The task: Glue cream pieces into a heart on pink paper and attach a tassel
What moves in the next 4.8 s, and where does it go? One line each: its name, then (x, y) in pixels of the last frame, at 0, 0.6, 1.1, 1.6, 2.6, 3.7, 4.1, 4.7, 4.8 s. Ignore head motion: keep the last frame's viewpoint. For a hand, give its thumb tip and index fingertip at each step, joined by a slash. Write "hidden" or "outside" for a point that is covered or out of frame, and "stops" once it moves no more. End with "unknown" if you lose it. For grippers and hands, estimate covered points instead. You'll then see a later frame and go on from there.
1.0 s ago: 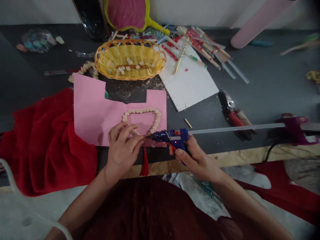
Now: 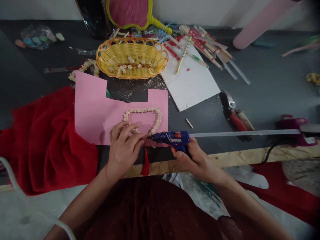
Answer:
blue hot glue gun: (176, 139) (205, 123) (202, 119) stops
right hand: (178, 153)/(173, 149) (213, 127)/(200, 128) (178, 135)/(172, 131) (154, 137)/(148, 134) (153, 138)/(145, 133) (201, 147)/(197, 142) (172, 153)/(167, 143) (203, 131)/(212, 122) (202, 129)/(210, 122)

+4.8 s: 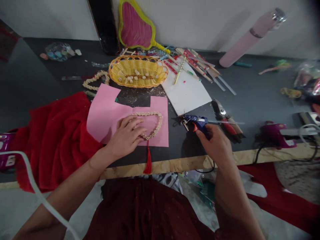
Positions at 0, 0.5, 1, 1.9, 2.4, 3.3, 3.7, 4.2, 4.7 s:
blue hot glue gun: (198, 122) (207, 118) (180, 118) (166, 122) (163, 123) (162, 124) (162, 123) (165, 123) (172, 124)
left hand: (142, 137)/(147, 132) (141, 137)/(145, 131) (135, 144)/(144, 137) stops
right hand: (198, 131)/(205, 126) (208, 127)/(206, 125) (180, 131)/(177, 120) (172, 131)/(168, 124) (170, 132)/(164, 121) (169, 133)/(162, 122) (168, 132)/(160, 121) (171, 131)/(164, 120) (176, 133)/(171, 122)

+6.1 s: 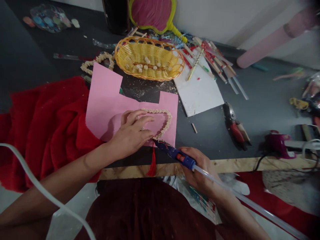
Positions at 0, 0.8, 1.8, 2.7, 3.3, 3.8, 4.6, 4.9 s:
blue hot glue gun: (179, 156) (177, 153) (171, 151) (173, 150) (170, 163) (165, 162) (169, 157) (185, 146)
left hand: (151, 137)/(152, 136) (149, 137)/(151, 137) (148, 136)/(150, 136) (148, 134)/(150, 132) (148, 135)/(149, 136) (147, 136)/(149, 137) (146, 133)/(153, 129) (145, 133)/(152, 127)
right hand: (184, 161)/(180, 151) (183, 157)/(179, 147) (183, 154)/(176, 146) (186, 155)/(178, 145) (182, 166)/(174, 159) (178, 164)/(171, 160) (181, 160)/(175, 152) (185, 152)/(189, 140)

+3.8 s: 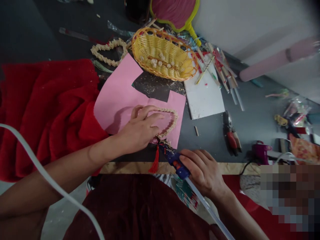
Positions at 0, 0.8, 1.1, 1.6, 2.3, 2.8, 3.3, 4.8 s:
blue hot glue gun: (175, 161) (180, 156) (194, 147) (195, 150) (191, 147) (190, 146) (193, 148) (218, 116)
left hand: (155, 133)/(156, 134) (154, 130)/(161, 127) (153, 130)/(161, 125) (153, 145)/(163, 142) (154, 143)/(163, 141) (154, 143)/(160, 142) (155, 143)/(160, 142) (153, 141)/(164, 141)
right hand: (183, 164)/(178, 159) (186, 160)/(183, 151) (190, 153)/(195, 142) (187, 158)/(194, 145) (187, 155)/(193, 144) stops

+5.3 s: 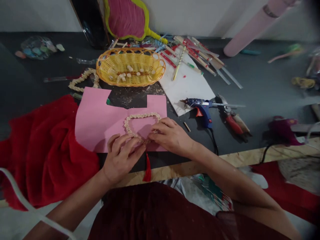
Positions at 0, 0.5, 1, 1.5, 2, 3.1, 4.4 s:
left hand: (138, 148)/(147, 147) (138, 149)/(147, 146) (139, 149)/(147, 147) (134, 141)/(142, 137) (137, 141)/(142, 138) (138, 139)/(141, 138) (133, 135)/(138, 139)
right hand: (155, 139)/(150, 138) (154, 139)/(150, 139) (155, 139)/(150, 139) (148, 146)/(145, 141) (149, 144)/(146, 142) (150, 142)/(144, 129) (144, 143)/(140, 127)

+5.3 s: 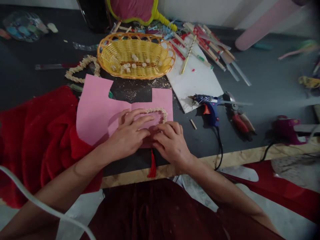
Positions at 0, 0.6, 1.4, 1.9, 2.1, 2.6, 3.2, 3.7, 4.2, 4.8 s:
left hand: (147, 136)/(149, 135) (148, 139)/(151, 138) (146, 137)/(151, 130) (147, 148)/(149, 140) (146, 160)/(151, 149) (141, 163)/(150, 157) (143, 158)/(148, 153) (147, 163)/(149, 155) (124, 156)/(128, 150) (140, 147)/(141, 152)
right hand: (153, 142)/(152, 138) (162, 137)/(157, 136) (159, 136)/(156, 136) (176, 138)/(171, 130) (181, 144)/(175, 143) (206, 135)/(197, 136) (162, 138)/(162, 138) (175, 134)/(174, 133) (177, 124)/(173, 122) (234, 123)/(224, 139)

